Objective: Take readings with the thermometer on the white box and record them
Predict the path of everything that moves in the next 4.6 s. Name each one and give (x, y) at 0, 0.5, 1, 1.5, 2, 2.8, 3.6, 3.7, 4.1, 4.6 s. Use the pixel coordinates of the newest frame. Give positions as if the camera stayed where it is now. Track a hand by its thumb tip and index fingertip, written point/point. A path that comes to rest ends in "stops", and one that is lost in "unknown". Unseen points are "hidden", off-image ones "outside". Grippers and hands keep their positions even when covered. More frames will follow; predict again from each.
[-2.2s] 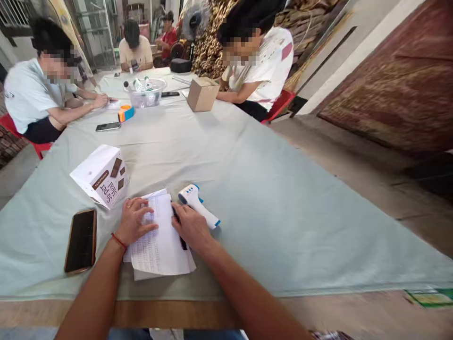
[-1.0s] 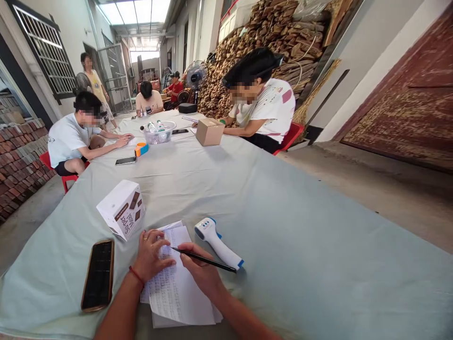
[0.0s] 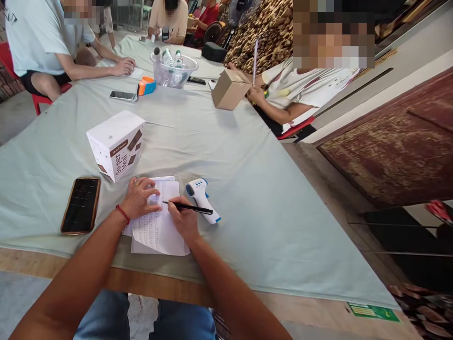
white and blue infrared thermometer: (202, 199) (202, 199) (202, 199) (202, 199) (202, 199) (202, 199) (202, 199) (202, 199) (202, 199) (201, 190)
black pen: (188, 207) (187, 207) (188, 207) (189, 206) (189, 206) (190, 206) (191, 207) (194, 210) (180, 209) (183, 228)
left hand: (159, 209)/(158, 197) (160, 210)/(158, 197) (160, 209)/(158, 196) (160, 209)/(158, 197) (160, 209)/(158, 196) (160, 209)/(158, 196) (160, 209)/(158, 196) (159, 209)/(158, 196) (135, 174)/(125, 162) (124, 163)/(100, 149)
right hand: (170, 203)/(169, 205) (169, 204)/(168, 206) (170, 204)/(169, 206) (171, 203)/(170, 205) (170, 204)/(169, 206) (171, 203)/(171, 205) (173, 203)/(172, 206) (175, 201)/(173, 203) (180, 200)/(167, 192) (181, 192)/(178, 180)

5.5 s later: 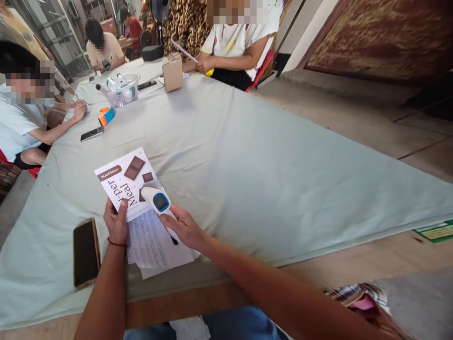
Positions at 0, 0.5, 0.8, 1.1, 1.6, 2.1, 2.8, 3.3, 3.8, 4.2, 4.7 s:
white Super Meal box: (128, 183) (132, 182) (133, 181) (133, 181) (131, 183) (91, 186) (68, 195) (68, 203) stops
white and blue infrared thermometer: (161, 206) (160, 207) (161, 207) (162, 207) (160, 208) (176, 192) (178, 186) (190, 195) stops
black pen: (173, 239) (173, 239) (173, 239) (173, 239) (173, 239) (173, 239) (173, 239) (120, 213) (147, 295) hidden hidden
stack of white paper sheets: (157, 241) (157, 241) (157, 241) (157, 241) (157, 241) (157, 241) (157, 241) (139, 214) (149, 215) (172, 250) (166, 257)
left hand: (124, 199)/(121, 193) (128, 199)/(125, 194) (128, 200)/(125, 193) (129, 200)/(124, 193) (130, 201)/(121, 195) (102, 203)/(86, 202) (89, 206)/(59, 219) (127, 200)/(109, 193) (130, 208)/(123, 201) (132, 243)/(129, 219) (143, 239)/(129, 215)
right hand: (159, 214)/(159, 218) (157, 214)/(162, 221) (157, 215)/(163, 222) (157, 215)/(163, 222) (156, 220)/(156, 218) (168, 201)/(170, 194) (173, 197)/(178, 185) (152, 200)/(151, 195) (181, 226)/(169, 210) outside unknown

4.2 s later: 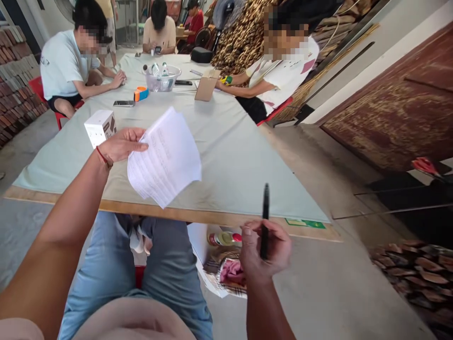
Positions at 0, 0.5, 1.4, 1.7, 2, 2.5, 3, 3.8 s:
black pen: (265, 222) (272, 250) (286, 312) (273, 297) (266, 274) (262, 274) (168, 191) (171, 186)
stack of white paper sheets: (164, 158) (150, 191) (151, 189) (152, 190) (151, 190) (145, 186) stops
left hand: (146, 148)/(146, 143) (140, 175)/(136, 159) (156, 218)/(157, 196) (157, 218)/(157, 197) (157, 218)/(157, 197) (144, 210)/(147, 196) (135, 193)/(126, 179) (148, 208)/(150, 191)

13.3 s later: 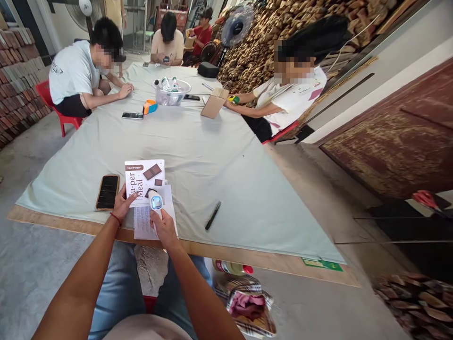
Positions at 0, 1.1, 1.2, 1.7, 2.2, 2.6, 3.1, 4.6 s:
white Super Meal box: (145, 181) (144, 180) (143, 181) (145, 181) (144, 166) (134, 151) (139, 158) (139, 158)
white and blue infrared thermometer: (156, 203) (175, 207) (177, 206) (186, 208) (191, 197) (191, 191) (196, 198) (196, 198)
black pen: (213, 215) (213, 215) (213, 215) (213, 215) (213, 215) (213, 215) (212, 218) (186, 205)
left hand: (140, 194)/(136, 185) (138, 192)/(134, 184) (138, 193)/(134, 184) (139, 194)/(133, 185) (135, 177)/(127, 169) (136, 162)/(125, 157) (159, 212)/(153, 192) (166, 210)/(158, 190)
right hand: (151, 210)/(152, 218) (168, 213)/(168, 210) (169, 212)/(168, 208) (175, 215)/(175, 211) (185, 204)/(187, 199) (187, 197)/(195, 192) (210, 205)/(214, 205) (171, 200)/(172, 201)

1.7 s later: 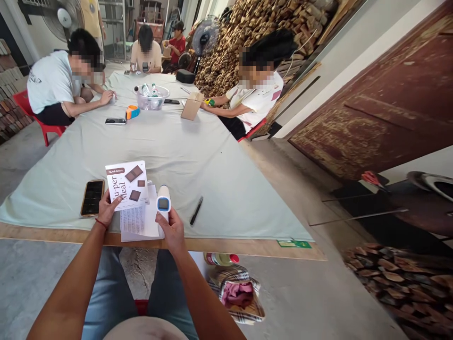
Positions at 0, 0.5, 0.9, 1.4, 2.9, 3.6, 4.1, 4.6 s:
white Super Meal box: (127, 184) (124, 170) (116, 157) (121, 163) stops
white and blue infrared thermometer: (163, 206) (172, 196) (173, 191) (177, 197) stops
black pen: (196, 211) (196, 211) (196, 211) (194, 215) (167, 204) (164, 203) stops
left hand: (123, 198)/(118, 190) (118, 181)/(111, 175) (120, 168)/(109, 163) (146, 215)/(140, 195) (153, 212)/(144, 193) stops
right hand: (157, 215)/(158, 211) (169, 204)/(171, 199) (172, 197)/(179, 192) (193, 203)/(198, 203) (156, 201)/(157, 203) (154, 205)/(153, 206) stops

